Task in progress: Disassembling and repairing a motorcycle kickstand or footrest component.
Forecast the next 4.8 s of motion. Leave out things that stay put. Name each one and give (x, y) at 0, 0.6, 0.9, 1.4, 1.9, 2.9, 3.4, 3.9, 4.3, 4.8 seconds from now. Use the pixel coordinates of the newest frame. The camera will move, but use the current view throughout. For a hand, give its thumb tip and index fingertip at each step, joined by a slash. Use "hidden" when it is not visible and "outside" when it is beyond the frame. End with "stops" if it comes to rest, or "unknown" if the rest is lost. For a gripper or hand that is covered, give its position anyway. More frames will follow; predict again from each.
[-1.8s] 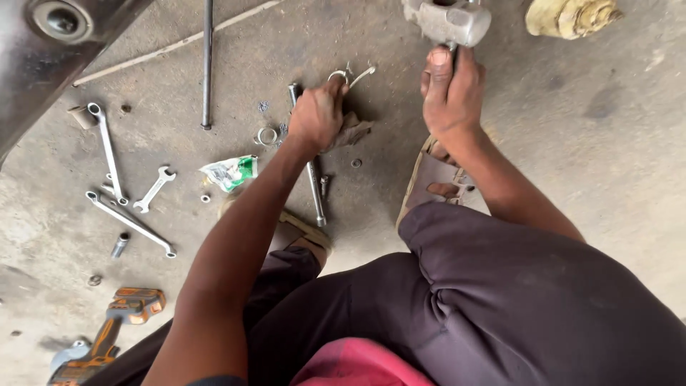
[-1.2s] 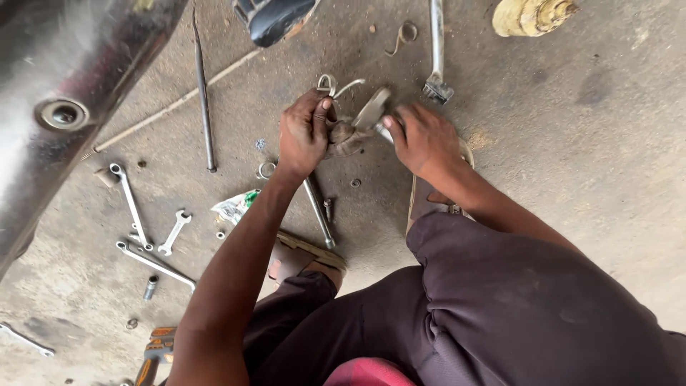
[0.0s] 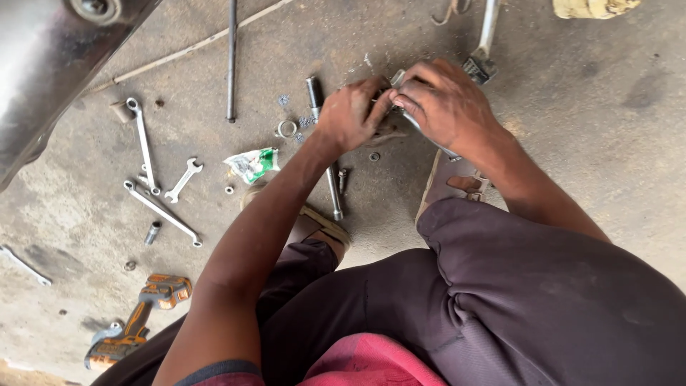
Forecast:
torsion spring with long hooked arm: hidden (382, 101) (389, 97) (397, 67) (417, 69) (362, 161) (360, 160) (342, 174) (345, 168) (342, 161)
dirty brown rag: (384, 131) (388, 129) (384, 127) (376, 121) (308, 231) (257, 172) (271, 173) (272, 174) (276, 180) (269, 173)
left hand: (392, 90)/(383, 85) (388, 85)/(385, 103) (375, 80)/(379, 91) (384, 95)/(365, 87) (338, 234)/(333, 208) (264, 172)/(257, 165) (280, 181)/(273, 168) (280, 183)/(273, 167) (279, 187)/(275, 170) (261, 171)/(259, 169)
right hand: (397, 106)/(402, 95) (396, 105)/(402, 92) (397, 100)/(407, 92) (427, 62)/(427, 82) (408, 91)/(425, 80) (366, 174)/(377, 165) (367, 174)/(374, 164) (371, 161)/(369, 174) (374, 156)/(371, 168) (370, 156)/(367, 166)

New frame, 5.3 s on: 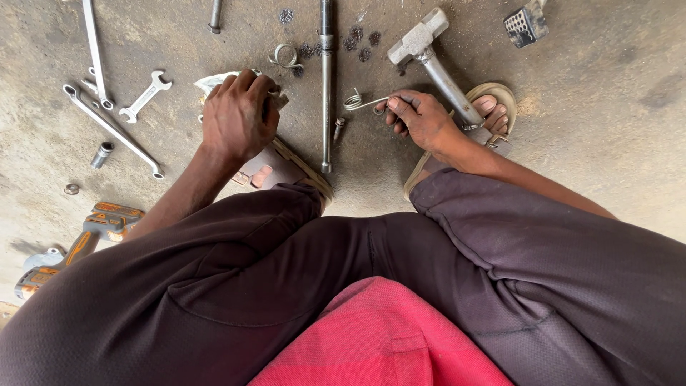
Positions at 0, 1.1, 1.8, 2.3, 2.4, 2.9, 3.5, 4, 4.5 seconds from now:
torsion spring with long hooked arm: (355, 102) (330, 106) outside (184, 4) (215, 14) outside outside stops
dirty brown rag: (274, 101) (290, 121) (190, 32) (196, 44) (215, 49) hidden hidden hidden hidden
dark steel chisel: hidden hidden hidden hidden hidden (451, 6) (409, 16) (392, 10) outside
green and white pouch: (212, 83) (212, 83) (212, 83) (212, 83) (244, 76) (231, 83) stops
left hand: (267, 101)/(265, 92) (319, 125)/(322, 121) (170, 24)/(170, 17) (173, 21)/(170, 12) (198, 27)/(198, 20) (321, 10)/outside outside outside outside
right hand: (388, 101)/(380, 111) (381, 108)/(370, 110) outside outside outside (429, 19)/(425, 15) (428, 33)/(416, 33) (416, 20)/(410, 26) (411, 14)/(414, 24)

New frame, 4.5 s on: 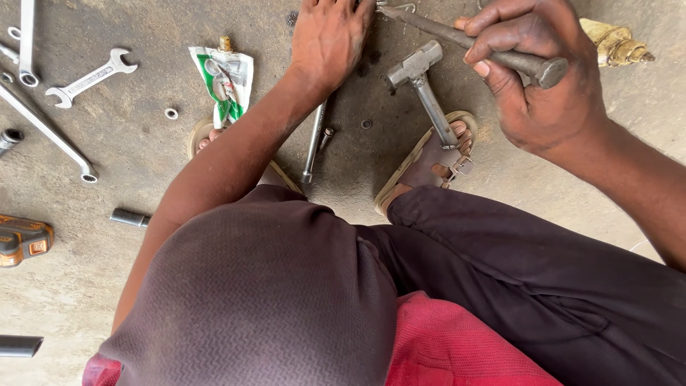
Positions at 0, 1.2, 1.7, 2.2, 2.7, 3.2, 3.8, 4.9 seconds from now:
torsion spring with long hooked arm: (383, 5) hidden hidden hidden (403, 23) (394, 46) (383, 76) (386, 66)
dirty brown rag: hidden hidden hidden hidden hidden (338, 110) (364, 94) (373, 94)
dark steel chisel: (472, 42) (480, 49) (477, 56) (421, 47) (375, 84) (392, 119) stops
left hand: (359, 19)/outside (375, 27)/(376, 3) (434, 56)/(425, 55) (420, 46)/(388, 36) (390, 97)/(375, 109) (349, 83)/(345, 78) (379, 67)/(381, 62) (382, 76)/(382, 71)

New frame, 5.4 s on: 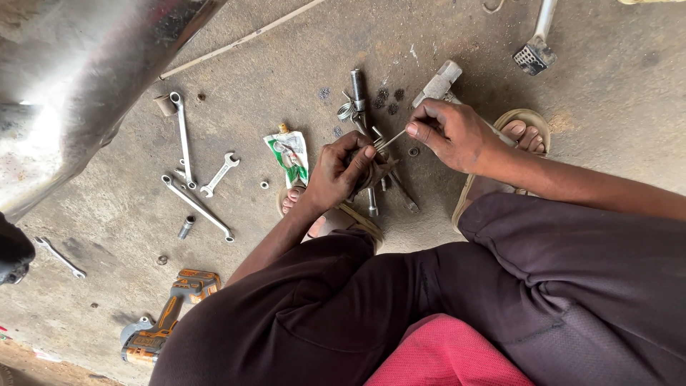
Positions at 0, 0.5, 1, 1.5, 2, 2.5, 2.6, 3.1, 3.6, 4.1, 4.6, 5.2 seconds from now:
small steel sledgehammer: (442, 88) (442, 88) (442, 88) (442, 88) (442, 88) (442, 88) (442, 88) (442, 88) (443, 102) (432, 105) (435, 104) (434, 99)
torsion spring with long hooked arm: (379, 145) (376, 148) (377, 147) (374, 147) (372, 144) (372, 143) (372, 144) (373, 140) (370, 122) (364, 104) (349, 107) (386, 79)
dirty brown rag: (372, 172) (372, 173) (372, 175) (368, 180) (365, 179) (365, 179) (365, 179) (365, 177) (365, 158) (360, 141) (355, 137) (386, 112)
left hand: (372, 149)/(374, 156) (367, 149)/(373, 156) (365, 149)/(373, 156) (361, 143)/(370, 160) (357, 140)/(367, 154) (358, 140)/(367, 154) (357, 140)/(367, 153) (359, 145)/(374, 146) (364, 134)/(370, 134) (360, 118)/(361, 111) (351, 121)/(355, 114) (381, 94)/(384, 97)
right hand: (407, 131)/(417, 131) (406, 136)/(418, 138) (406, 136)/(418, 139) (409, 131)/(417, 139) (407, 131)/(414, 133) (408, 131)/(414, 133) (408, 131)/(415, 133) (412, 139)/(420, 136) (445, 123)/(453, 111) (449, 136)/(465, 118) (450, 134)/(468, 114) (453, 126)/(460, 110)

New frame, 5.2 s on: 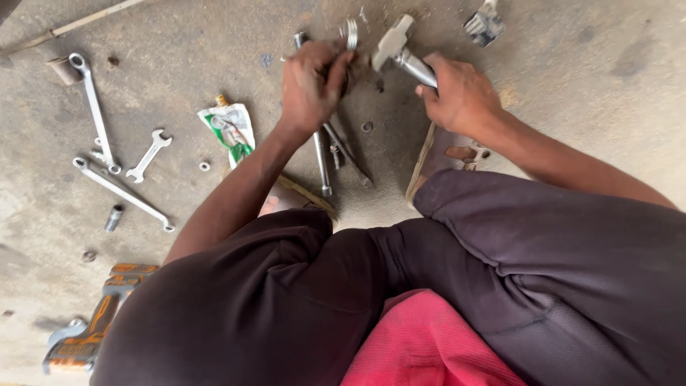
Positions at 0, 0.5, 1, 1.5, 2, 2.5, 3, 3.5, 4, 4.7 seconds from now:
small steel sledgehammer: (404, 58) (392, 30) (395, 7) outside (412, 20) (410, 15) (402, 17) (395, 42) (406, 21) (398, 33)
torsion spring with long hooked arm: (350, 34) (350, 33) (351, 21) (350, 13) (352, 20) (351, 18) (344, 12) (329, 17) (347, 18) (342, 19)
dirty brown rag: (352, 73) (346, 59) (350, 52) (348, 49) (350, 52) (352, 52) (351, 47) (333, 67) (347, 60) hidden
left hand: (345, 52)/(349, 56) (341, 43)/(344, 35) (346, 37)/(345, 26) (344, 31)/(344, 21) (344, 33)/(346, 27) (346, 40)/(349, 24) (346, 33)/(349, 22) (338, 38)/(333, 16) (344, 40)/(340, 26) (344, 37)/(337, 28)
right hand: (421, 90)/(428, 73) (399, 67)/(404, 79) (403, 52)/(405, 68) (400, 36)/(400, 48) (409, 56)/(411, 43) (411, 61)/(413, 60) (409, 59)/(421, 67) (404, 86)/(418, 83) (409, 68)/(422, 76) (405, 75)/(421, 92)

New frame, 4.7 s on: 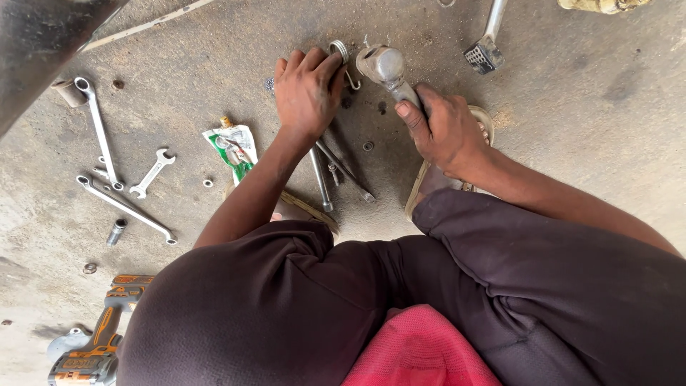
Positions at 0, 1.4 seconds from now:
small steel sledgehammer: (391, 75) (396, 110)
torsion spring with long hooked arm: (340, 53) (323, 68)
left hand: (342, 69)/(336, 61) (314, 80)/(315, 70)
right hand: (399, 108)/(416, 121) (404, 131)/(421, 140)

